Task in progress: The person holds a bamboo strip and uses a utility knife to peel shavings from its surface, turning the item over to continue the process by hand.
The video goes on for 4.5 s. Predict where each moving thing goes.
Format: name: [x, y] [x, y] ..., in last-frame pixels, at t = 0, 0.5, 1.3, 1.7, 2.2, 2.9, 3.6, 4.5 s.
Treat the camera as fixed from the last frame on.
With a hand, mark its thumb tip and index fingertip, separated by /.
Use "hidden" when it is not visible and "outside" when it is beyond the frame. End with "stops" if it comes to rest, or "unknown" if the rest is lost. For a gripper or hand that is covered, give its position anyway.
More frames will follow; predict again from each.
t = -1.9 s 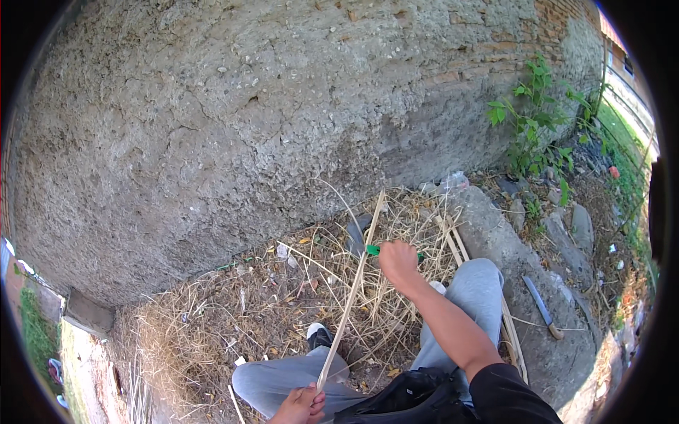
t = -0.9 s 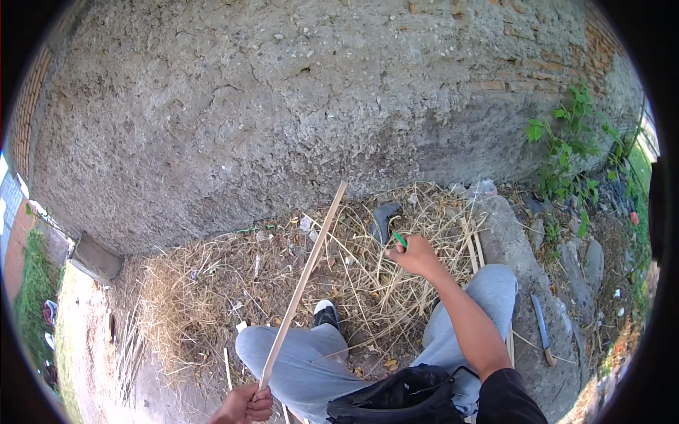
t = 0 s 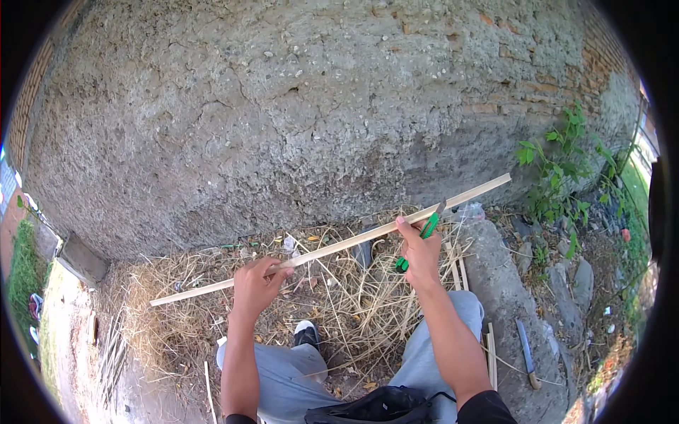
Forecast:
long bamboo strip: [318, 253] [319, 262] [309, 265] [309, 263] [308, 261] [310, 257] [313, 261] [334, 278]
green utility knife: [426, 231] [436, 231] [431, 236] [428, 239] [429, 237] [429, 236] [428, 236] [350, 299]
left hand: [291, 274]/[279, 269] [304, 274]/[289, 269] [303, 273]/[292, 269] [301, 272]/[287, 267] [299, 270]/[285, 265] [295, 269]/[281, 263] [301, 273]/[288, 267] [326, 314]/[323, 330]
right hand: [401, 220]/[402, 226] [412, 219]/[413, 226] [415, 221]/[412, 222] [417, 227]/[412, 218] [412, 226]/[412, 216] [409, 226]/[408, 217] [411, 224]/[409, 221] [354, 305]/[359, 299]

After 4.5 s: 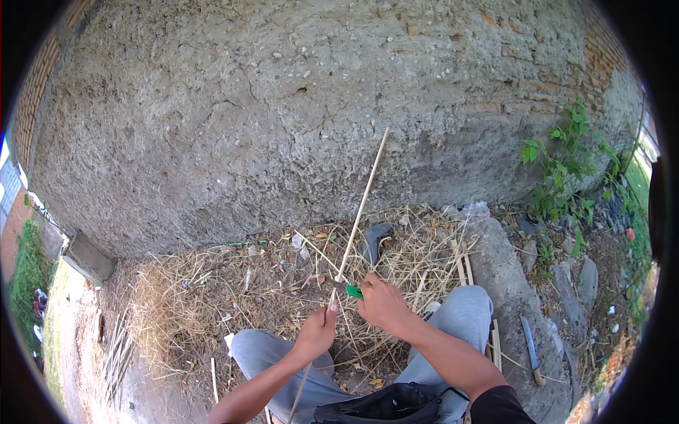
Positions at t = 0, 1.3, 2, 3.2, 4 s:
long bamboo strip: [342, 272] [346, 284] [341, 311] [330, 341] [291, 292]
green utility knife: [356, 294] [361, 297] [367, 286] [384, 278] [395, 262]
left hand: [334, 307]/[330, 324] [341, 325]/[332, 326] [331, 348]/[323, 346] outside/[275, 419] [241, 383]/[229, 384]
right hand: [361, 299]/[366, 293] [361, 296]/[363, 299] [364, 287]/[367, 290] [383, 278]/[385, 280] [372, 249]/[369, 257]

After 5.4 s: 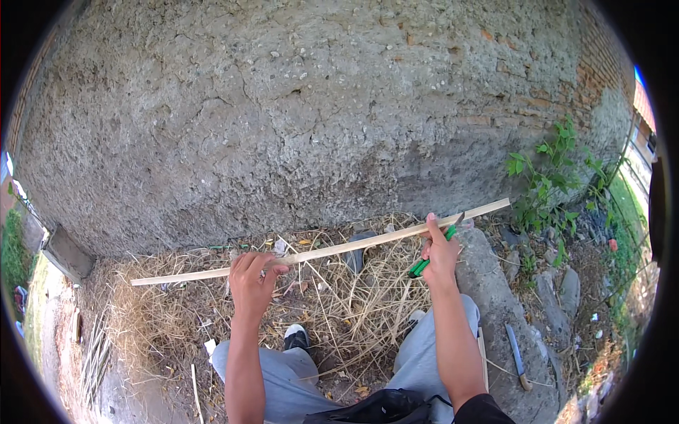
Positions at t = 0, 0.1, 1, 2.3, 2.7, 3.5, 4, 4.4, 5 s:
long bamboo strip: [313, 254] [313, 253] [316, 257] [341, 300] [331, 295] [335, 304] [333, 318] [336, 337] [325, 325]
green utility knife: [441, 242] [439, 242] [440, 243] [403, 250] [355, 310] [353, 304] [360, 286] [381, 273] [369, 286]
left hand: [277, 268]/[271, 260] [274, 267]/[269, 260] [277, 270]/[273, 264] [321, 349]/[322, 350] [323, 320]/[332, 328] [325, 322]/[329, 331] [319, 342]/[325, 354] [309, 377]/[310, 389] [298, 369]/[308, 386]
right hand: [432, 216]/[431, 228] [429, 216]/[429, 228] [435, 214]/[428, 222] [380, 247]/[379, 237] [350, 310]/[352, 305] [353, 305]/[354, 306] [358, 288]/[359, 289] [373, 274]/[373, 276] [366, 293]/[367, 295]

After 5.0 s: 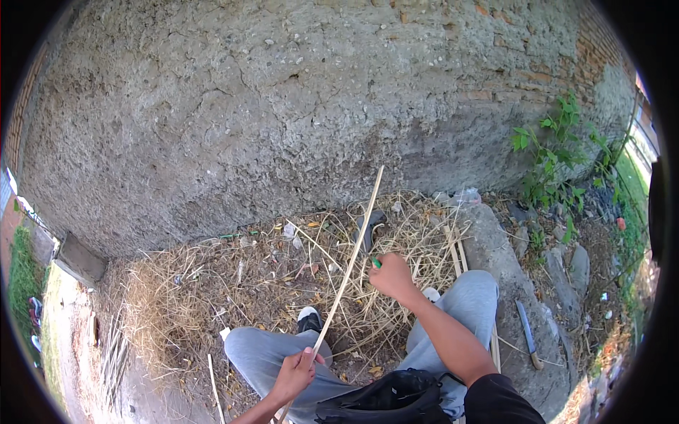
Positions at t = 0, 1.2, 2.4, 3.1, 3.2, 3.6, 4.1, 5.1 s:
long bamboo strip: [335, 304] [337, 323] [309, 319] [320, 319] [322, 319] [330, 320] [337, 323] [326, 236]
green utility knife: [378, 264] [378, 263] [403, 240] [403, 236] [404, 235] [400, 255] [407, 252] [427, 228]
left hand: [310, 349]/[321, 366] [301, 393]/[302, 396] [253, 399]/[254, 400] [256, 401]/[257, 404] [256, 400]/[257, 403] [259, 400]/[260, 399] [259, 407]/[263, 409] [301, 257]/[291, 249]
right hand: [374, 271]/[376, 272] [379, 263]/[381, 265] [386, 232]/[389, 225] [385, 231]/[386, 231] [387, 229]/[387, 231] [398, 228]/[399, 229] [408, 227]/[407, 228] [421, 200]/[416, 201]

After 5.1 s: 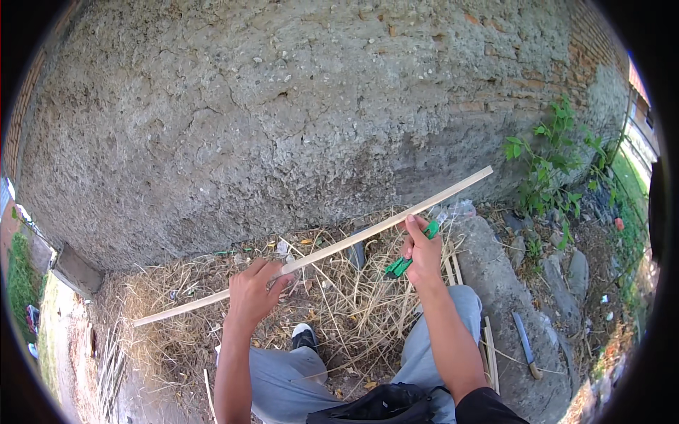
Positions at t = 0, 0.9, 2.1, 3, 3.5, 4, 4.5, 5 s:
long bamboo strip: [313, 258] [318, 257] [320, 263] [309, 273] [340, 272] [336, 255] [343, 253] [349, 255]
green utility knife: [416, 247] [416, 240] [418, 242] [410, 253] [433, 247] [444, 246] [453, 243] [457, 244]
left hand: [289, 279]/[278, 271] [284, 280]/[282, 272] [290, 284]/[281, 270] [287, 286]/[280, 262] [251, 267]/[254, 266] [239, 275]/[241, 258] [265, 271]/[258, 259] [265, 274]/[266, 266]
right hand: [409, 219]/[404, 220] [400, 220]/[403, 208] [402, 222]/[408, 222] [410, 219]/[406, 224] [450, 213]/[445, 218] [464, 215]/[458, 219] [478, 212]/[471, 217] [482, 213]/[475, 216]

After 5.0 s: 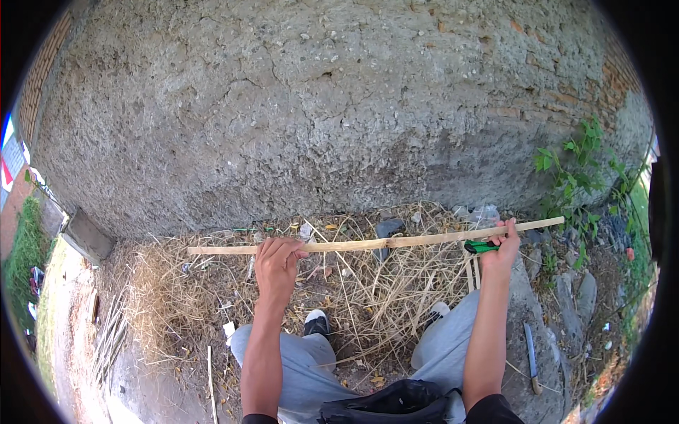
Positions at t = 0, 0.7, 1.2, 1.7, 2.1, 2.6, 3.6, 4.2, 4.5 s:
long bamboo strip: [385, 243] [382, 241] [377, 237] [379, 235] [374, 230] [368, 231] [363, 228] [358, 232] [357, 233]
green utility knife: [487, 246] [486, 242] [481, 247] [480, 249] [477, 251] [477, 250] [475, 251] stops
left hand: [296, 253]/[299, 246] [300, 251]/[298, 250] [305, 247]/[294, 250] [303, 242]/[292, 249] [294, 240]/[289, 246] [293, 235]/[283, 229] [287, 236]/[273, 226] [278, 240]/[270, 238] [277, 242]/[271, 240]
right hand: [515, 218]/[508, 221] [514, 213]/[506, 216] [503, 212]/[495, 215] [497, 213]/[491, 221] [496, 216]/[490, 223] [495, 220]/[491, 212] [491, 213]/[488, 224] [483, 219]/[479, 213] [483, 221]/[480, 213]

